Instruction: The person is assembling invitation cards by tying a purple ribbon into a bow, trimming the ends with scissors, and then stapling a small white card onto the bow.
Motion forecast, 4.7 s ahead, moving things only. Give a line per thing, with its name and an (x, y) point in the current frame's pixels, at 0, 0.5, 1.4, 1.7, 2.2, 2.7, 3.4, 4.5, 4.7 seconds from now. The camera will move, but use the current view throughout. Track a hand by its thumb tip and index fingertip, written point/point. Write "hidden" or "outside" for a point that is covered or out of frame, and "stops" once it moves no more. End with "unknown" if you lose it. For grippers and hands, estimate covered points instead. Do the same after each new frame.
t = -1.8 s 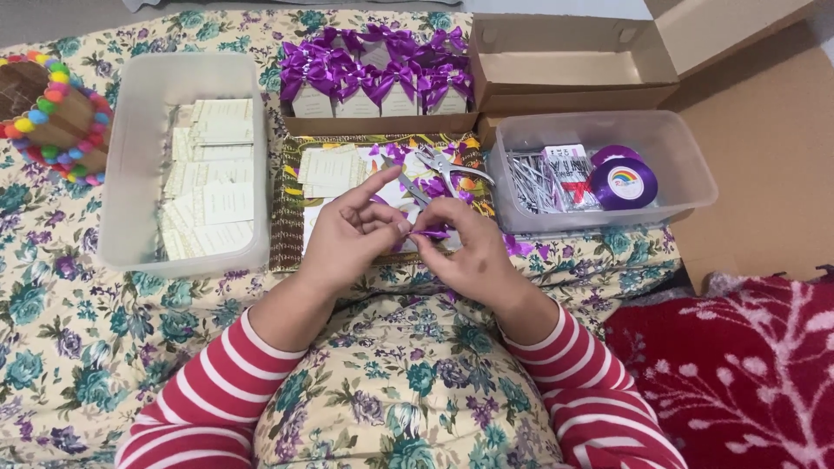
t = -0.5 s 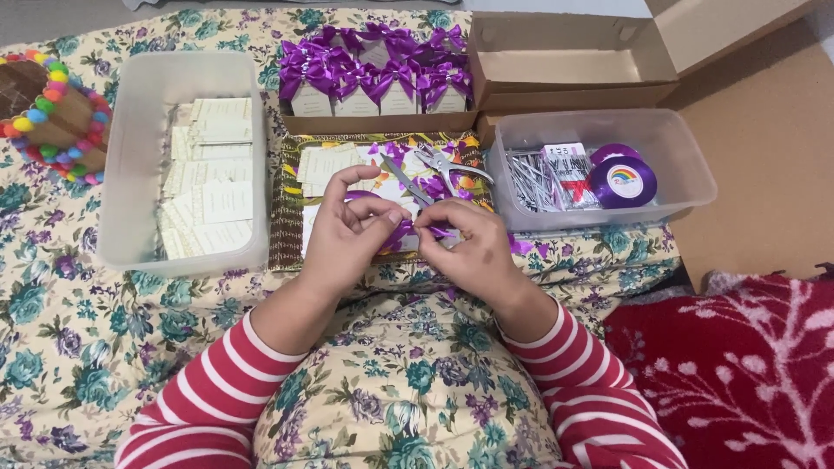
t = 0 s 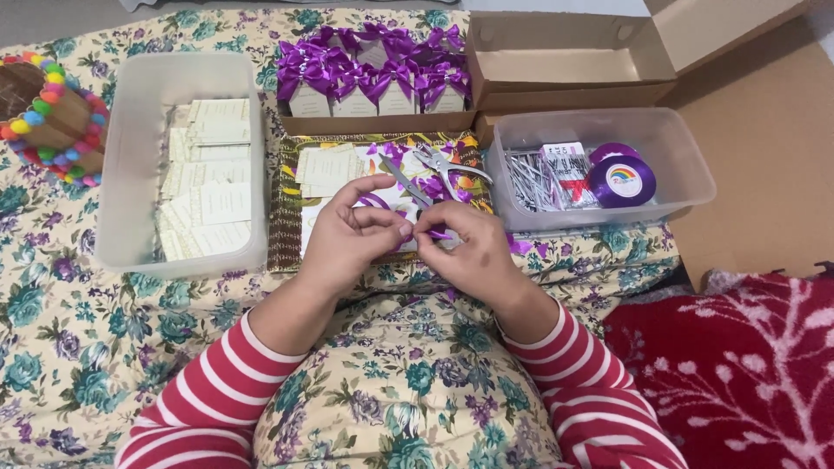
left hand: (410, 234)/(394, 183) (400, 235)/(398, 184) (398, 252)/(392, 171) (396, 242)/(390, 168) (411, 245)/(433, 215) (409, 240)/(417, 203) (410, 231)/(382, 158) (401, 224)/(405, 224) (396, 225)/(399, 215)
right hand: (415, 233)/(415, 229) (416, 233)/(428, 228) (416, 241)/(426, 224) (419, 236)/(436, 217) (421, 236)/(432, 218) (418, 246)/(429, 218) (407, 243)/(416, 218) (406, 240)/(412, 209) (418, 232)/(419, 207)

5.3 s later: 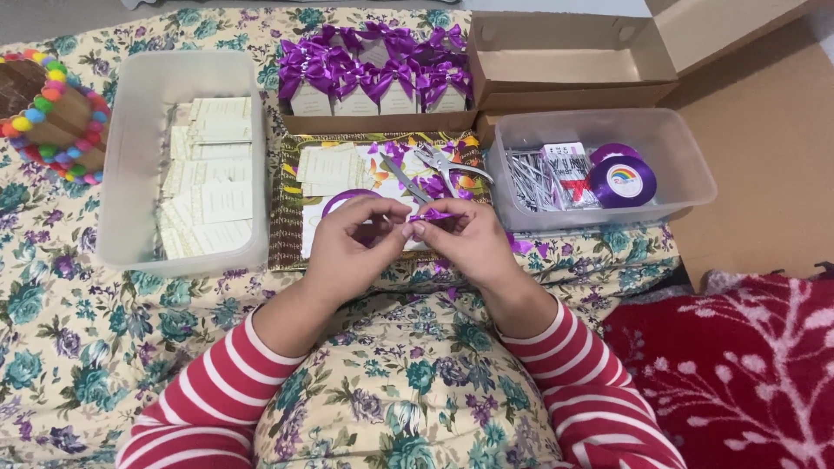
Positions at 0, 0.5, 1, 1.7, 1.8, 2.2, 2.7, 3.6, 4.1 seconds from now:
small purple ribbon bow: (418, 218) (414, 230) (414, 229) (411, 233) (411, 231) (411, 230) (408, 234) (402, 242) (406, 243)
left hand: (410, 230)/(408, 213) (397, 230)/(402, 233) (399, 226)/(408, 234) (403, 233)/(409, 249) (404, 230)/(411, 241) (401, 229)/(402, 232) (400, 229)/(404, 245) stops
right hand: (417, 231)/(417, 220) (409, 250)/(409, 236) (402, 241)/(402, 230) (397, 249)/(396, 237) (399, 247)/(399, 234) (400, 254)/(403, 233) (395, 256)/(395, 245) (420, 231)/(417, 228) (423, 224)/(418, 225)

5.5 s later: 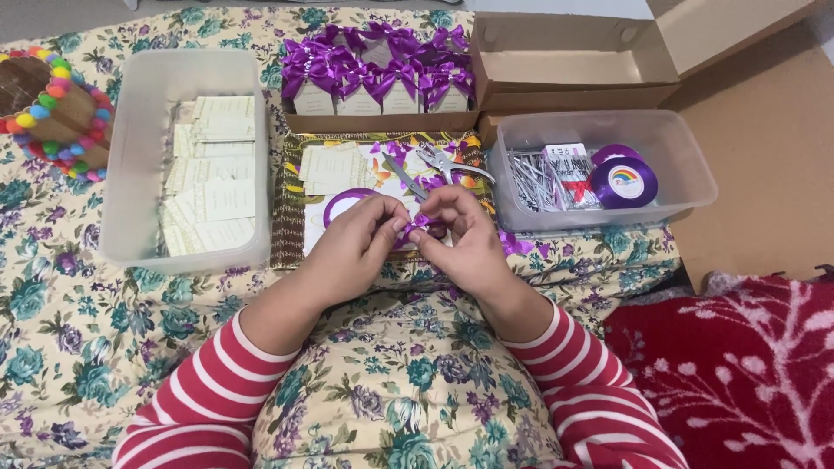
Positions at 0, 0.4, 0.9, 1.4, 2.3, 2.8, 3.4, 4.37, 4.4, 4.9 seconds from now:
small purple ribbon bow: (412, 228) (413, 226) (420, 230) (415, 236) (414, 234) (418, 230) (419, 237) (413, 237) (413, 238) (412, 246)
left hand: (398, 219)/(405, 225) (403, 222)/(405, 226) (404, 233)/(405, 226) (404, 234)/(409, 231) (400, 220)/(412, 243) (407, 228)/(410, 226) (410, 243)/(415, 241) (412, 249)/(416, 237) (413, 249)/(417, 238) (407, 252)/(415, 245)
right hand: (412, 238)/(427, 207) (411, 233)/(422, 206) (422, 233)/(423, 227) (425, 224)/(422, 227) (410, 253)/(415, 219) (428, 228)/(427, 221) (434, 229)/(430, 236) (420, 235)/(417, 235) (420, 235)/(417, 236) (419, 237)/(412, 242)

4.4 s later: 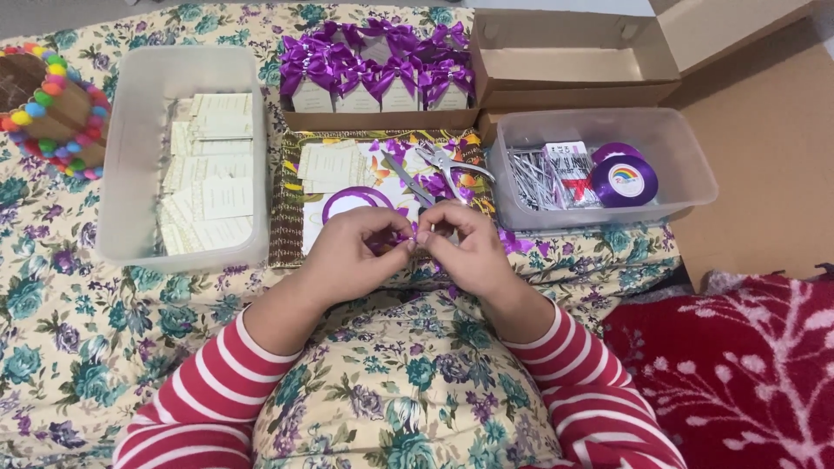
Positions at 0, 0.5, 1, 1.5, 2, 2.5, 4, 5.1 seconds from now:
left hand: (412, 249)/(416, 238) (406, 252)/(414, 244) (408, 249)/(414, 240) (406, 255)/(409, 241) (414, 241)/(419, 227) (411, 241)/(410, 230) (406, 237)/(415, 244) (415, 238)/(412, 220)
right hand: (419, 235)/(416, 235) (418, 237)/(411, 241) (420, 241)/(417, 235) (424, 233)/(421, 233) (419, 235)/(421, 232) (416, 238)/(422, 224) (405, 255)/(412, 241) (420, 223)/(420, 222)

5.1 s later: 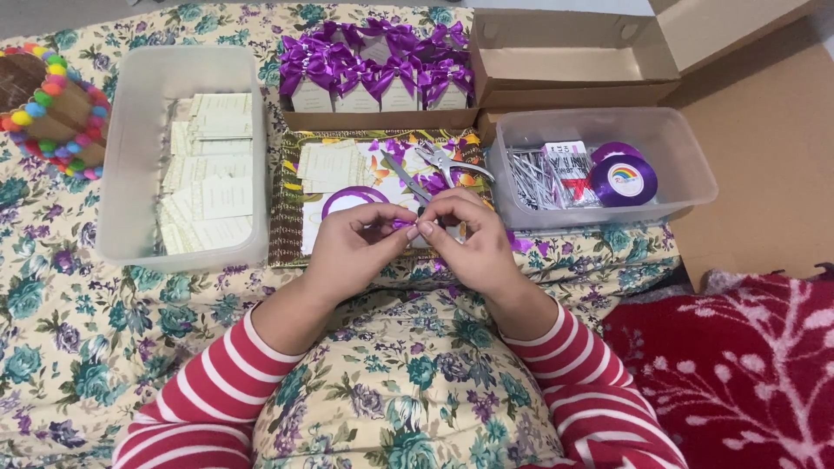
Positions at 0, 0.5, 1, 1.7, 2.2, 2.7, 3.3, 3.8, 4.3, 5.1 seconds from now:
small purple ribbon bow: (409, 225) (408, 226) (409, 231) (408, 238) (418, 228) (425, 224) (427, 231) (426, 226) (422, 235) (413, 230)
left hand: (415, 237)/(412, 220) (416, 235)/(417, 218) (418, 241)/(419, 227) (416, 246)/(414, 236) (415, 242)/(416, 228) (406, 227)/(411, 217) (408, 229)/(416, 236) (410, 229)/(411, 231) (411, 234)/(415, 243) (400, 231)/(406, 229)
right hand: (420, 223)/(420, 221) (425, 224)/(426, 225) (425, 231)/(426, 227) (422, 230)/(419, 240) (429, 226)/(426, 219) (414, 233)/(427, 209) (414, 233)/(423, 224) stops

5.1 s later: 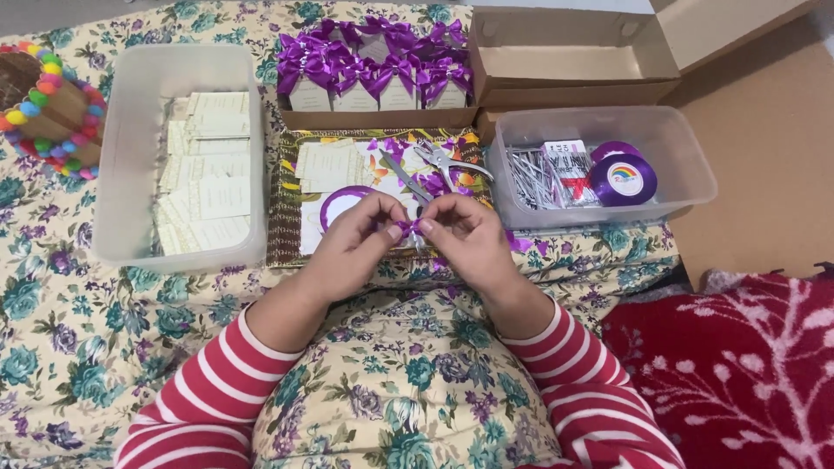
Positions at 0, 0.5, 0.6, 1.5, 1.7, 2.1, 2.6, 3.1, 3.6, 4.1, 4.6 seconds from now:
left hand: (398, 230)/(405, 228) (411, 240)/(412, 234) (413, 237)/(415, 231) (400, 228)/(406, 218) (406, 236)/(406, 224) (393, 224)/(395, 218) (401, 228)/(403, 226) (391, 218)/(401, 208) (387, 221)/(391, 213) (410, 232)/(410, 225) (403, 223)/(400, 219)
right hand: (421, 224)/(422, 216) (426, 219)/(423, 228) (431, 217)/(425, 223) (417, 229)/(423, 213) (418, 234)/(418, 218) (415, 238)/(414, 225) (414, 241)/(412, 230) (417, 239)/(416, 226) (426, 231)/(421, 234) (422, 228)/(418, 238) (420, 232)/(421, 230)

